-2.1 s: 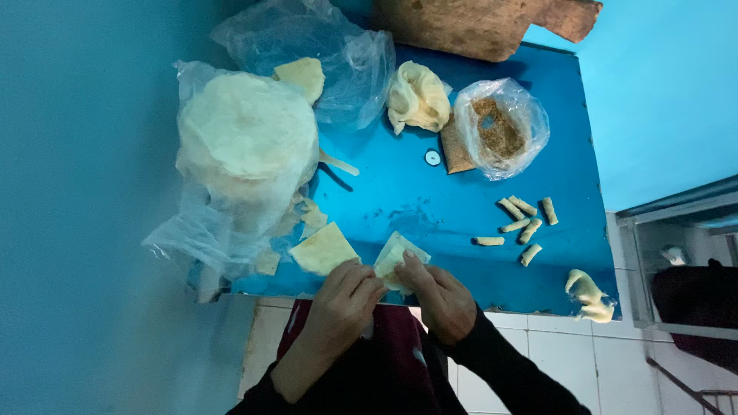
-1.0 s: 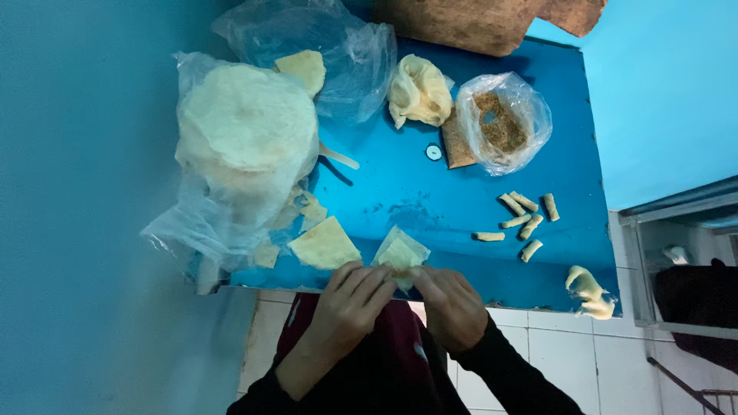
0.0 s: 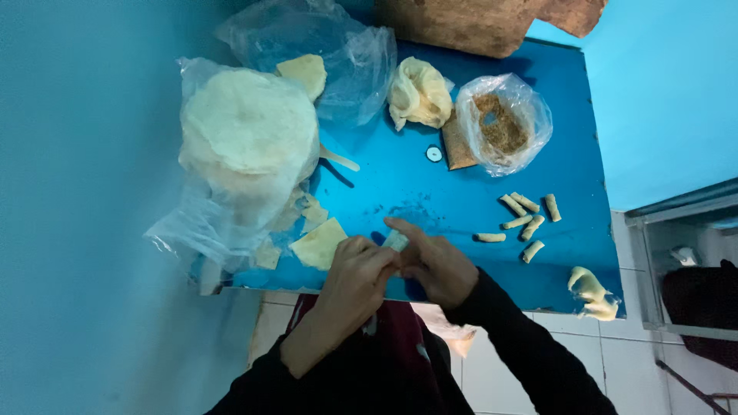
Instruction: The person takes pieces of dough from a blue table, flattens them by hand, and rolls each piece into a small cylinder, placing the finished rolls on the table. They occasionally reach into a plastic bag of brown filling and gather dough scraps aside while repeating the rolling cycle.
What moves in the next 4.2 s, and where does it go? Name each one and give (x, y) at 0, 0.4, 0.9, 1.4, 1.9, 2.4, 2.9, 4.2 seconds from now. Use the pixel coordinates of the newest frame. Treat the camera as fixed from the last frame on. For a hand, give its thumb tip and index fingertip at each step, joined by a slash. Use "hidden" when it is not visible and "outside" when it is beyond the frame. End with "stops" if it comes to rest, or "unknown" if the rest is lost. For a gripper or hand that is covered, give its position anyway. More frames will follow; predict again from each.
right hand: (402, 272)/(391, 221) (419, 277)/(404, 247) (414, 260)/(401, 220) (416, 256)/(404, 225) (411, 272)/(408, 240) (417, 267)/(406, 241) (425, 263)/(420, 235) (410, 262)/(402, 239)

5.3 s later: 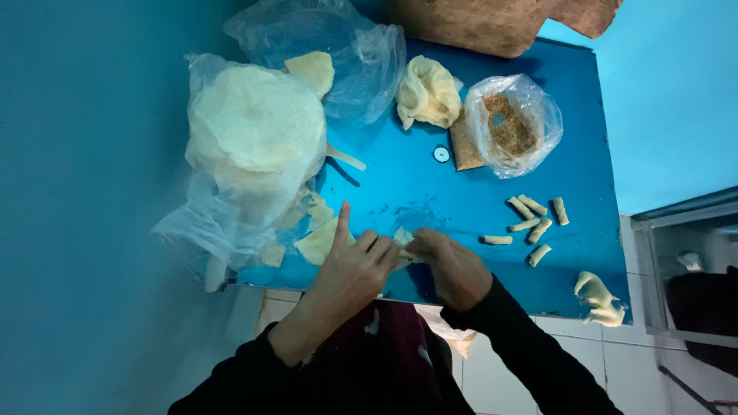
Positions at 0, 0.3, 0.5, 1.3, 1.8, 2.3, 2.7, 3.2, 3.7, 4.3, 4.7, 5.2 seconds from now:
pale dough wrapper piece: (404, 246) (408, 247) (405, 245) (408, 244) (404, 241) (448, 222) (506, 214) stops
left hand: (390, 257)/(389, 246) (390, 266)/(400, 243) (397, 269)/(401, 260) (390, 256)/(399, 249) (392, 253)/(392, 247) (391, 284)/(389, 262) (383, 258)/(371, 258) (396, 272)/(385, 258) (392, 269)/(382, 256) (386, 261)/(379, 253) (390, 269)/(388, 256) (389, 264)/(395, 262)
right hand: (423, 259)/(420, 238) (421, 262)/(419, 244) (421, 259)/(420, 242) (434, 271)/(427, 254) (421, 253)/(419, 231) (454, 230)/(462, 206) (432, 250)/(401, 232) (501, 193)/(486, 161) (491, 137)/(511, 109) (398, 259)/(397, 231) (433, 258)/(436, 221) (426, 268)/(419, 226)

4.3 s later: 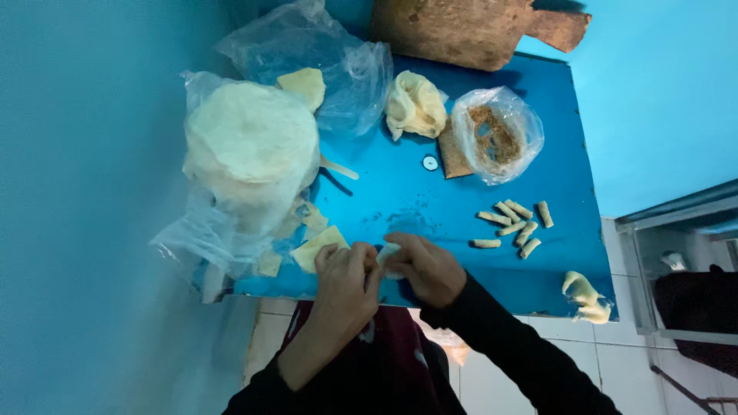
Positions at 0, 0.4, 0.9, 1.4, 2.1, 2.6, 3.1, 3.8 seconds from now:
pale dough wrapper piece: (391, 261) (399, 257) (397, 254) (395, 250) (392, 245) (395, 244) (395, 229) hidden
bunch of small dough rolls: (519, 229) (519, 229) (519, 229) (519, 229) (519, 229) (519, 229) (519, 229) (502, 227)
left hand: (381, 266)/(373, 259) (384, 274)/(382, 262) (383, 270)/(389, 267) (384, 256)/(388, 251) (381, 243)/(383, 244) (379, 249)/(382, 252) (400, 251)/(383, 207) (480, 263)/(478, 208)
right hand: (392, 265)/(390, 237) (426, 262)/(427, 226) (419, 272)/(411, 232) (404, 255)/(399, 208) (403, 251)/(398, 209) (405, 251)/(404, 208) (416, 252)/(403, 217) (507, 214)/(530, 183)

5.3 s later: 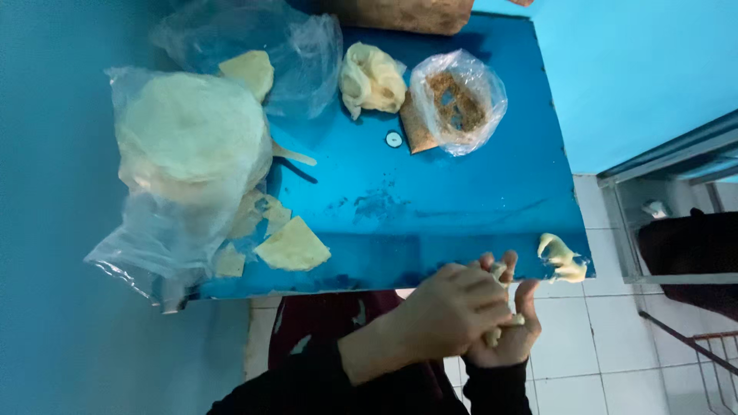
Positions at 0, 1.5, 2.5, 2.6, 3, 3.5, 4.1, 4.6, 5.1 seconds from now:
plastic bag of brown filling: (454, 104) (452, 101) (473, 172) (474, 182) (479, 179) (490, 182) stops
stack of cut dough wedges: (293, 246) (293, 246) (293, 246) (293, 246) (293, 246) (293, 246) (293, 246) (301, 230) (326, 226)
left hand: (496, 322)/(507, 316) (421, 151)/(409, 161) (433, 170)/(422, 154) (435, 183)/(426, 148) (434, 199)/(428, 167) (401, 235)/(395, 210) (273, 282)/(268, 267) (289, 260)/(281, 251) (330, 250)/(324, 239)
right hand: (532, 284)/(510, 262) (465, 124)/(488, 67) (511, 173)/(526, 135) (511, 190)/(539, 135) (483, 223)/(518, 185) (510, 223)/(541, 179) (363, 240)/(357, 214) (324, 229)/(328, 206) (346, 240)/(358, 203)

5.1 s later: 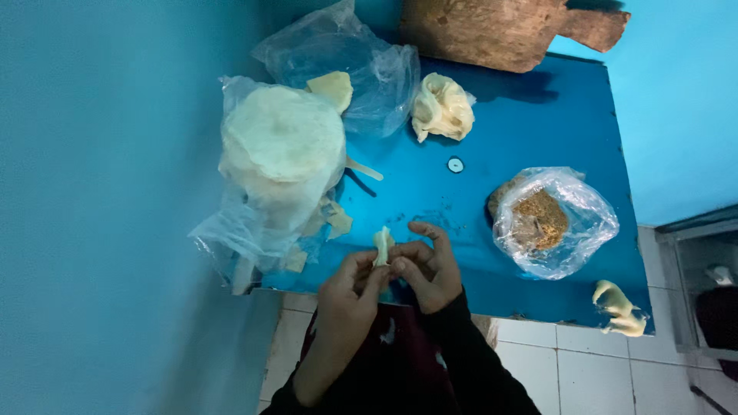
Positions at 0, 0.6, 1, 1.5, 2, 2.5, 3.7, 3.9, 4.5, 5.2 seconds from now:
pale dough wrapper piece: hidden hidden (403, 257) (471, 229) (435, 262) (432, 264) (420, 265) (425, 263) (430, 262) (428, 254)
stack of cut dough wedges: (383, 246) (387, 261) (386, 266) (347, 245) stops
left hand: (385, 270)/(379, 258) (378, 266)/(378, 267) (374, 265)/(377, 275) (343, 257)/(320, 237) (410, 301)/(416, 281) (410, 307)/(416, 284) (408, 274)/(394, 271) (409, 273)/(396, 271) (415, 293)/(422, 276) (416, 283)/(420, 272)
right hand: (399, 262)/(414, 227) (403, 268)/(416, 236) (413, 264)/(427, 235) (470, 251)/(506, 209) (464, 259)/(440, 235) (469, 254)/(459, 232) (442, 274)/(426, 246) (451, 273)/(442, 242) (455, 276)/(460, 229) (444, 267)/(442, 232)

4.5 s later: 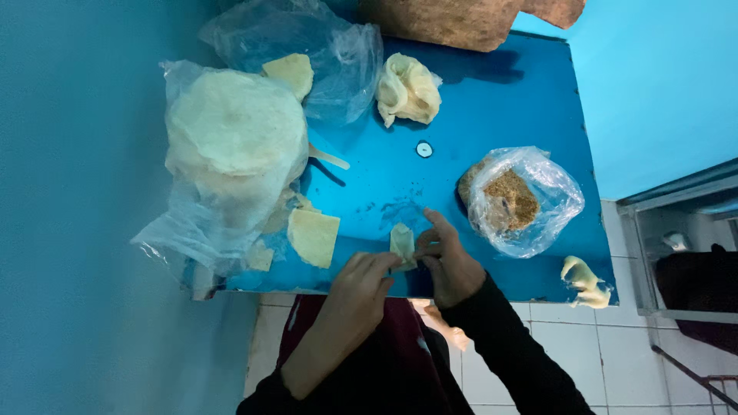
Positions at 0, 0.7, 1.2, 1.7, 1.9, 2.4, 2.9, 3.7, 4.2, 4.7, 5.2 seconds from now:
pale dough wrapper piece: (402, 247) (399, 239) (401, 237) (400, 245) (401, 242) (399, 246) (395, 250) (401, 241) (481, 225) (487, 237) (487, 237)
plastic bag of brown filling: (520, 202) (520, 202) (520, 202) (520, 202) (520, 202) (520, 202) (520, 202) (520, 202) (527, 178) (518, 180) (518, 180)
stack of cut dough wedges: (312, 236) (312, 236) (312, 236) (312, 236) (312, 236) (312, 236) (312, 236) (312, 236) (312, 236) (311, 234) (341, 237)
left hand: (388, 279)/(395, 261) (389, 269)/(393, 258) (388, 243)/(392, 232) (382, 253)/(389, 251) (389, 258)/(390, 249) (388, 269)/(390, 257) (383, 283)/(383, 256) (378, 267)/(370, 231) (361, 270)/(358, 243) (288, 254)/(279, 237) (337, 244)/(332, 232)
right hand: (427, 259)/(430, 213) (415, 251)/(411, 216) (409, 246)/(409, 204) (411, 251)/(411, 210) (415, 251)/(414, 221) (413, 259)/(411, 222) (414, 260)/(410, 234) (412, 240)/(414, 210) (492, 245)/(498, 204) (334, 270)/(338, 240) (362, 237)/(372, 215)

